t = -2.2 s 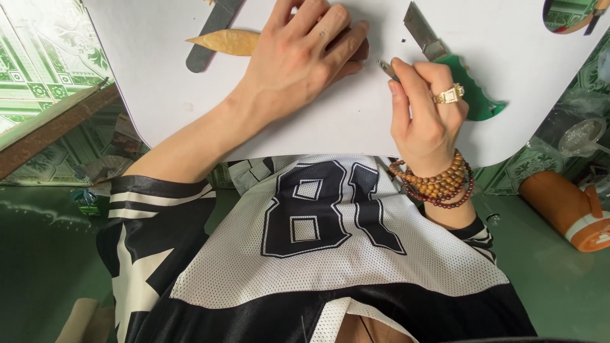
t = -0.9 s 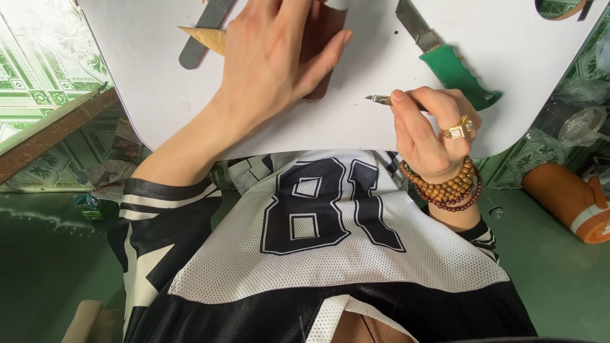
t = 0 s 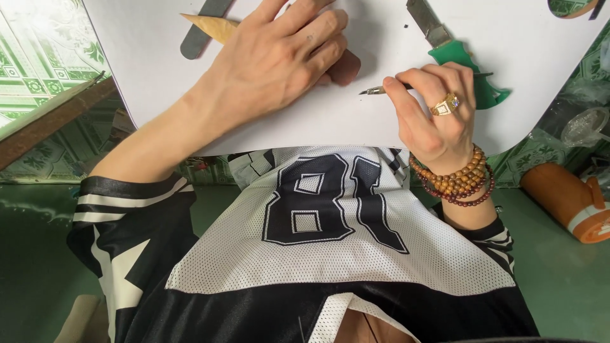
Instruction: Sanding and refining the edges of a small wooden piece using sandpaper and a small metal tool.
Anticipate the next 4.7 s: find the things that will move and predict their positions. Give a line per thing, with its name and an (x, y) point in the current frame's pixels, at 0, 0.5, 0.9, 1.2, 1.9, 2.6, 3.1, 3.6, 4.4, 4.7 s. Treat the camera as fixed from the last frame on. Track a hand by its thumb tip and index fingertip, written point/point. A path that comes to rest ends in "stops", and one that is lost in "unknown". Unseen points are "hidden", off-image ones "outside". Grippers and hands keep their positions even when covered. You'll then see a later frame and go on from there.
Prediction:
slim metal craft knife: (408, 85) (401, 67) (396, 67) (394, 65) (391, 62) (391, 60) (408, 73) (408, 89) (397, 91) (395, 91)
folded reddish sandpaper: (341, 65) (340, 47) (339, 44) (343, 42) (344, 42) (344, 43) (343, 67) (343, 56) (347, 53) (348, 51)
left hand: (346, 54)/(332, 39) (344, 65)/(358, 47) (337, 66)/(359, 47) (324, 88)/(363, 42) (336, 79)/(365, 39) (328, 79)/(362, 39) (354, 59)/(353, 36) (334, 60)/(336, 22) (329, 41)/(329, 17) (333, 41)/(344, 2)
right hand: (402, 80)/(386, 79) (396, 63)/(376, 61) (389, 63)/(370, 61) (388, 57)/(370, 60) (388, 53)/(368, 56) (389, 51)/(364, 53) (400, 66)/(383, 66) (391, 86)/(386, 72) (380, 82)/(378, 71) (376, 82)/(374, 70)

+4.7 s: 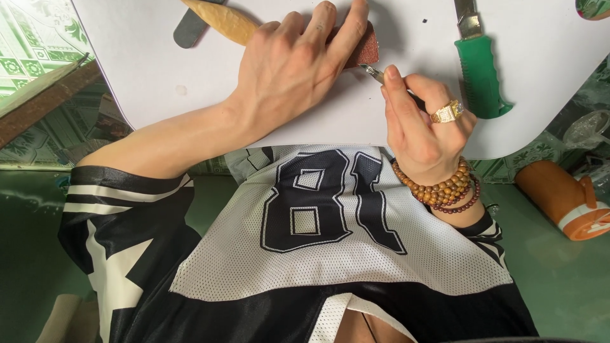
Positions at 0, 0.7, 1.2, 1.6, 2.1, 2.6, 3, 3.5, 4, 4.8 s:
slim metal craft knife: (410, 94) (411, 82) (410, 92) (402, 93) (410, 93) (424, 84) (427, 82) (407, 100) (431, 79) (434, 66)
folded reddish sandpaper: (360, 48) (358, 53) (358, 52) (358, 53) (359, 53) (358, 52) (358, 52) (360, 66) (360, 64) (359, 43)
left hand: (344, 36)/outside (349, 36)/(351, 3) (352, 38)/outside (355, 40)/outside (339, 36)/outside (376, 69)/outside (380, 74)/outside (381, 88)/(361, 20) (380, 88)/(360, 22) (373, 47)/(385, 21)
right hand: (390, 84)/(389, 71) (407, 73)/(408, 62) (403, 90)/(404, 76) (389, 92)/(391, 76) (405, 92)/(406, 78) (425, 84)/(427, 68) (428, 82)/(429, 66) (365, 94)/(382, 87) (424, 83)/(421, 55) (426, 62)/(407, 53)

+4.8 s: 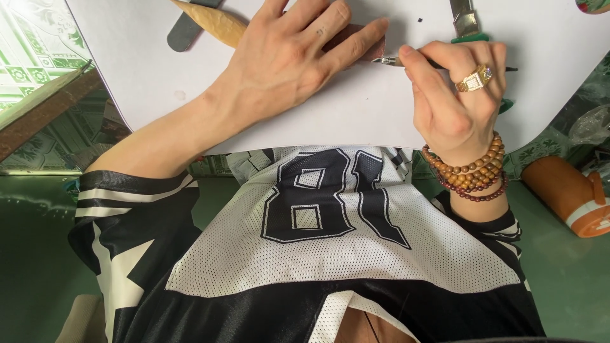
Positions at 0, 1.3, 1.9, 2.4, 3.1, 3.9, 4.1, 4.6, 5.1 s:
slim metal craft knife: (431, 64) (441, 45) (430, 41) (425, 42) (418, 43) (419, 41) (427, 45) (425, 39) (421, 43)
folded reddish sandpaper: (355, 42) (351, 41) (351, 34) (349, 28) stops
green-handled utility knife: (471, 38) (455, 57) (443, 59) stops
left hand: (369, 45)/(380, 19) (363, 46)/(369, 34) (348, 46)/(386, 19) (357, 54)/(383, 18) (350, 48)/(385, 13) (353, 44)/(381, 13) (358, 44)/(386, 11) (358, 47)/(385, 13) (352, 44)/(382, 15)
right hand: (423, 60)/(404, 51) (437, 49)/(404, 40) (420, 38)/(393, 37) (416, 36)/(391, 37) (412, 38)/(387, 36) (411, 35)/(387, 32) (422, 42)/(392, 37) (416, 37)/(387, 34) (411, 34)/(386, 35)

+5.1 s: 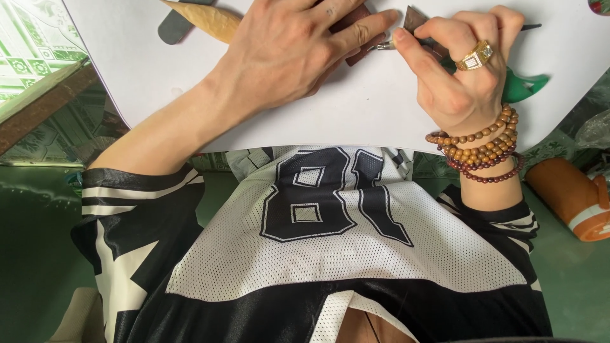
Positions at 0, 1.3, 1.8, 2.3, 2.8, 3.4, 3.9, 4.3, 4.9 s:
slim metal craft knife: (431, 41) (433, 36) (436, 33) (448, 30) (441, 33) (432, 40) (433, 37) (433, 37) (431, 42)
right hand: (421, 31)/(394, 32) (416, 29)/(394, 31) (426, 24)/(404, 26) (446, 27)/(413, 20) (431, 26)/(407, 24) (419, 30)/(396, 32) (427, 27)/(395, 29) (421, 28)/(393, 29) (416, 33)/(391, 36)

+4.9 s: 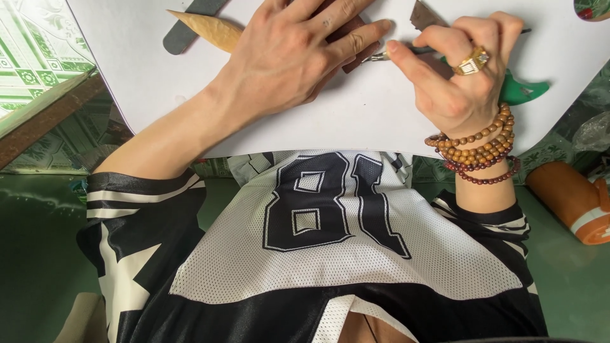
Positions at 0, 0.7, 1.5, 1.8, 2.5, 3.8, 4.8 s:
slim metal craft knife: (424, 50) (439, 44) (437, 44) (439, 41) (434, 45) (426, 50) (502, 138)
folded reddish sandpaper: (348, 30) (349, 29) (348, 30) (349, 30) (347, 30) (346, 31) outside
left hand: (360, 50)/(388, 21) (356, 52)/(390, 19) (357, 53)/(391, 21) (359, 50)/(389, 21) (357, 52)/(389, 21) (353, 53)/(386, 19) (383, 107)/(393, 65)
right hand: (409, 41)/(386, 44) (422, 36)/(402, 35) (422, 35)/(400, 36) (430, 28)/(407, 29) (423, 34)/(401, 35) (413, 38)/(390, 40) (495, 153)/(476, 136)

